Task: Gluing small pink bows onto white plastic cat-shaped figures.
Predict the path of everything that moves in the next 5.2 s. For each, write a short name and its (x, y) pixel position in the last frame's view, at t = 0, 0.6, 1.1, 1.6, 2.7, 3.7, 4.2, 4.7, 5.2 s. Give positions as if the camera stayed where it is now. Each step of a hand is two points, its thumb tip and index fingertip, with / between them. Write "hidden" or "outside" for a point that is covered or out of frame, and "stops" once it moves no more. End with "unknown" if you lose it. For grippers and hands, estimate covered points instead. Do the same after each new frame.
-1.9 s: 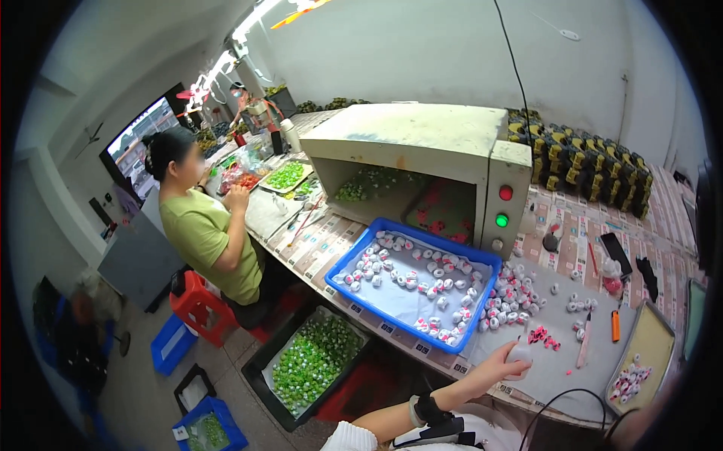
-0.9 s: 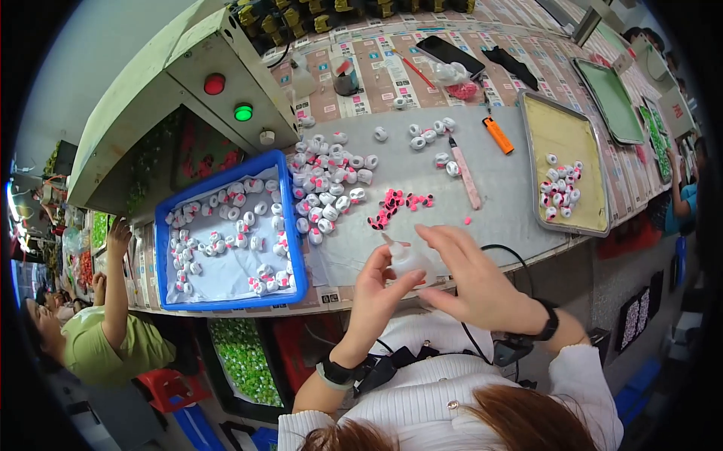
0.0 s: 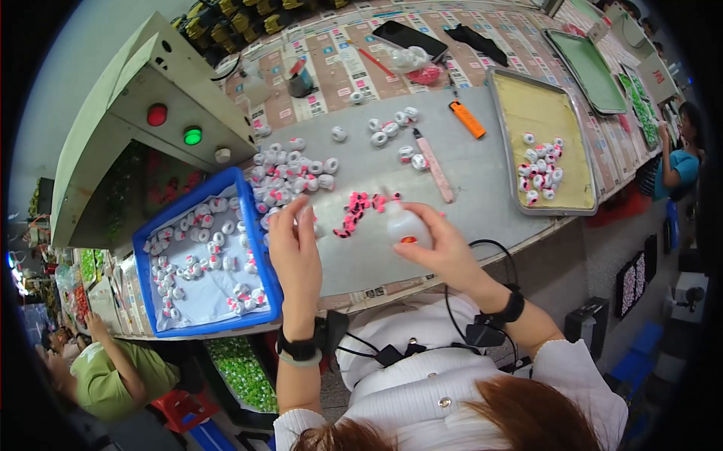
translucent glue bottle: (407, 228) (425, 266) (424, 268) (424, 272) (464, 154) (455, 155) stops
white plastic cat figure: hidden (348, 268) (352, 269) (351, 268) (328, 269) (368, 262) (370, 270) (382, 283) (376, 274)
small pink and black bow piece: hidden hidden hidden hidden hidden (367, 259) (378, 269) (387, 284) (375, 273)
left hand: (309, 214)/(306, 202) (361, 278)/(343, 251) (367, 280)/(350, 255) (364, 279)/(347, 255) (341, 279)/(326, 260) (378, 271)/(367, 247) (371, 280)/(362, 251) (385, 296)/(374, 275) (381, 287)/(370, 262)
right hand: (400, 249)/(399, 209) (427, 288)/(443, 239) (425, 291)/(440, 246) (424, 292)/(438, 251) (464, 162)/(479, 144) (391, 266)/(378, 258) (400, 272)/(379, 261) (393, 287)/(389, 276) (394, 282)/(385, 256)

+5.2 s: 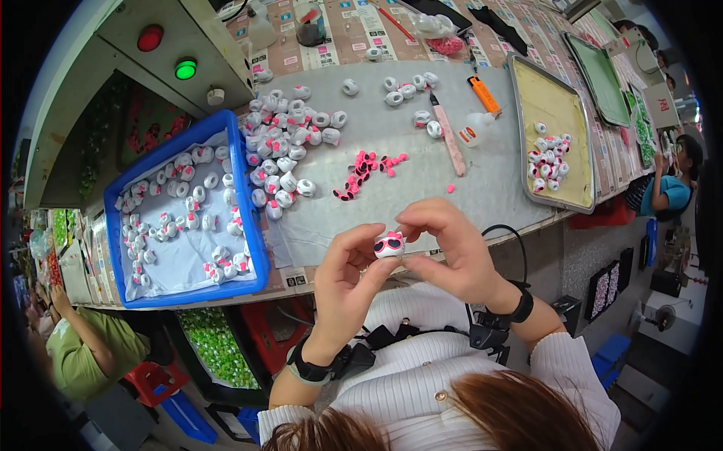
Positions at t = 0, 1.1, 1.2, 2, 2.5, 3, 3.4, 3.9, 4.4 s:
translucent glue bottle: (474, 130) (474, 130) (474, 130) (465, 204) (470, 219) (455, 239) (463, 241) (464, 238) (487, 134)
white plastic cat figure: (305, 187) (312, 196) (318, 198) (369, 228) (365, 230) (367, 232) (363, 231) (362, 232) (332, 229)
left hand: (392, 261)/(382, 230) (312, 207)/(309, 186) (320, 208)/(316, 189) (382, 240)/(371, 214) (380, 242)/(367, 215) (382, 245)/(367, 216) (381, 244)/(365, 215) (377, 247)/(363, 217) (344, 239)/(332, 214)
right hand: (409, 255)/(405, 225) (521, 159)/(535, 143) (506, 157)/(519, 139) (483, 183)/(455, 177) (455, 239)/(476, 196) (439, 262)/(465, 222) (444, 263)/(472, 222) (446, 257)/(473, 221) (486, 143)/(503, 130)

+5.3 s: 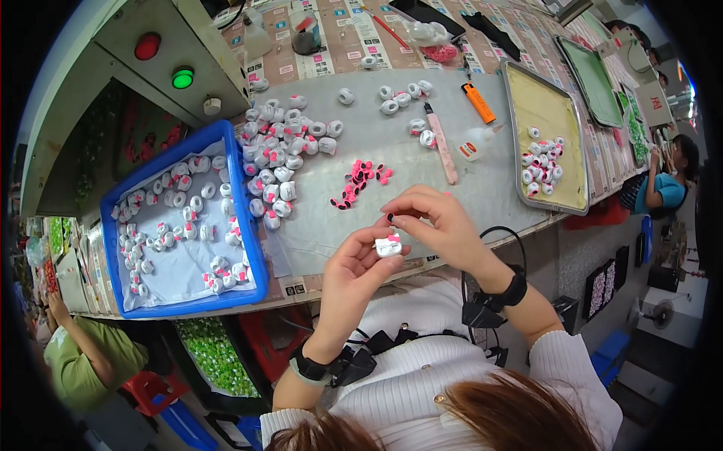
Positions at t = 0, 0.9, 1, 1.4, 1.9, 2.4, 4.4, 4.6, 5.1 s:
translucent glue bottle: (476, 143) (476, 143) (476, 143) (476, 143) (476, 143) (476, 143) (463, 243) (456, 248) (448, 253)
white plastic cat figure: (271, 221) (271, 221) (271, 221) (271, 221) (271, 221) (271, 221) (359, 236) stops
small pink and black bow piece: (391, 218) (381, 241) (383, 242) (392, 247) (397, 258) (390, 244) hidden hidden hidden
left hand: (394, 259)/(390, 230) (388, 254)/(378, 225) (390, 256)/(380, 225) (386, 262)/(381, 228) (392, 272)/(388, 249) (388, 267)/(379, 233) (373, 247)/(357, 218) (374, 247)/(357, 220) (372, 250)/(358, 224)
right hand: (399, 221)/(389, 213) (403, 252)/(394, 239) (402, 254)/(390, 240) (405, 251)/(394, 220) (406, 263)/(403, 249) (400, 258)/(399, 227) (450, 258)/(466, 216) (444, 270)/(466, 229) (437, 272)/(457, 233)

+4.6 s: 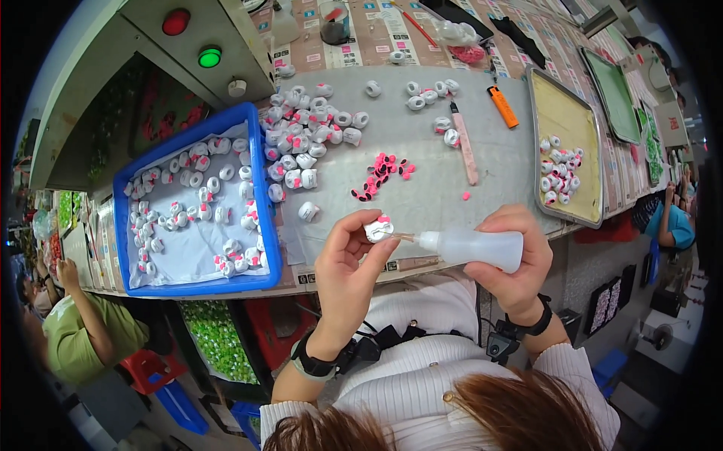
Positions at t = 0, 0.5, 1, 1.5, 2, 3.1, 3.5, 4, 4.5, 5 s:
translucent glue bottle: (476, 248) (467, 252) (477, 246) (478, 251) (528, 185) (507, 144) stops
white plastic cat figure: (378, 229) (380, 231) (381, 230) (383, 230) (372, 228) (411, 233) (410, 234) (404, 230) (422, 249) (418, 237)
small pink and black bow piece: hidden hidden hidden hidden hidden (402, 206) (412, 206) (403, 231) (422, 253) (414, 234)
left hand: (393, 241)/(377, 212) (390, 244)/(378, 216) (392, 243)/(378, 214) (391, 246)/(378, 217) (383, 240)/(369, 213) (415, 246)/(411, 219) (416, 248)/(411, 220) (407, 245)/(402, 217) (411, 263)/(410, 239) (414, 258)/(409, 225)
right hand: (461, 269)/(486, 230) (454, 271)/(477, 233) (465, 264)/(488, 228) (463, 269)/(487, 233) (512, 202)/(525, 176) (415, 208)/(412, 202) (426, 219)/(423, 205) (430, 248)/(417, 234) (425, 256)/(424, 238) (427, 249)/(423, 221)

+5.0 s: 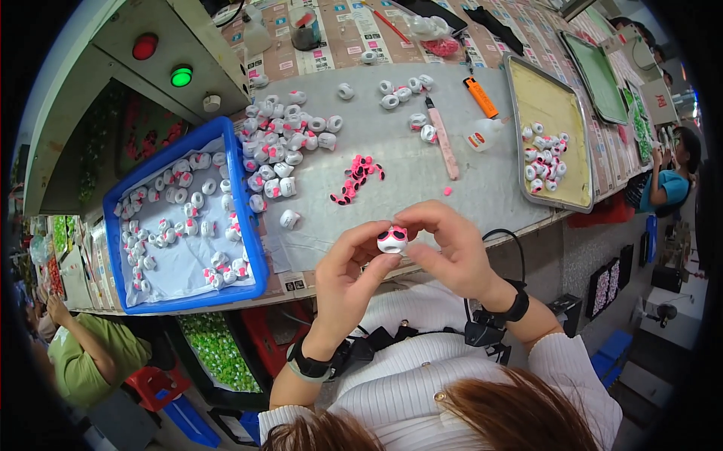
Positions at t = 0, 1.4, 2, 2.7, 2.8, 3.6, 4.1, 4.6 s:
translucent glue bottle: (483, 135) (489, 139) (441, 225) (434, 240) (431, 241) (445, 234) (486, 141) (484, 144)
white plastic cat figure: (289, 219) (342, 228) (353, 236) (358, 233) (358, 233) (355, 231) (334, 228) (347, 233)
left hand: (395, 258)/(387, 226) (351, 240)/(343, 216) (376, 244)/(360, 216) (376, 241)/(360, 216) (375, 241)/(360, 216) (370, 241)/(355, 213) (348, 236)/(333, 215) (355, 244)/(349, 217)
right hand: (407, 249)/(400, 221) (479, 143)/(486, 121) (438, 245)/(446, 207) (430, 259)/(454, 221) (427, 261)/(451, 222) (438, 249)/(460, 217) (487, 146)/(508, 135) (393, 180)/(390, 171)

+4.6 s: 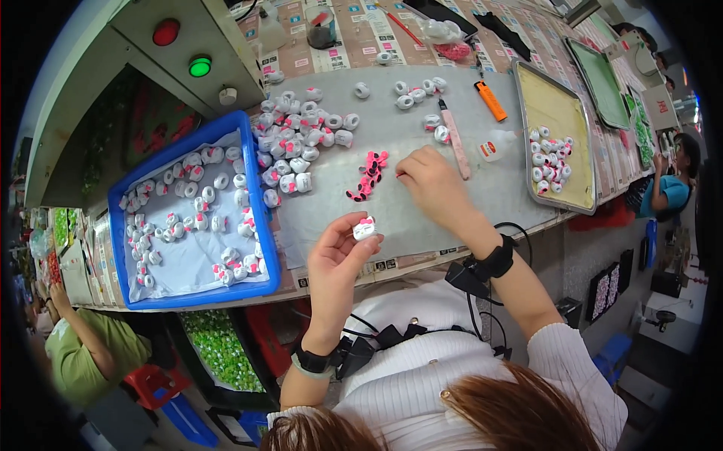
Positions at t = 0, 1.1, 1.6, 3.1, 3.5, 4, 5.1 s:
white plastic cat figure: (364, 229) (391, 233) (387, 233) (402, 243) (403, 233) (404, 236) (406, 237)
left hand: (370, 240)/(363, 214) (403, 244)/(392, 217) (395, 246)/(388, 220) (391, 246)/(397, 227) (387, 237)/(395, 215) (390, 237)/(400, 216) (389, 237)/(403, 220)
right hand: (405, 178)/(401, 170) (415, 240)/(407, 228) (420, 245)/(399, 232) (410, 256)/(416, 233) (413, 246)/(416, 215) (413, 246)/(411, 223) (415, 245)/(409, 225)

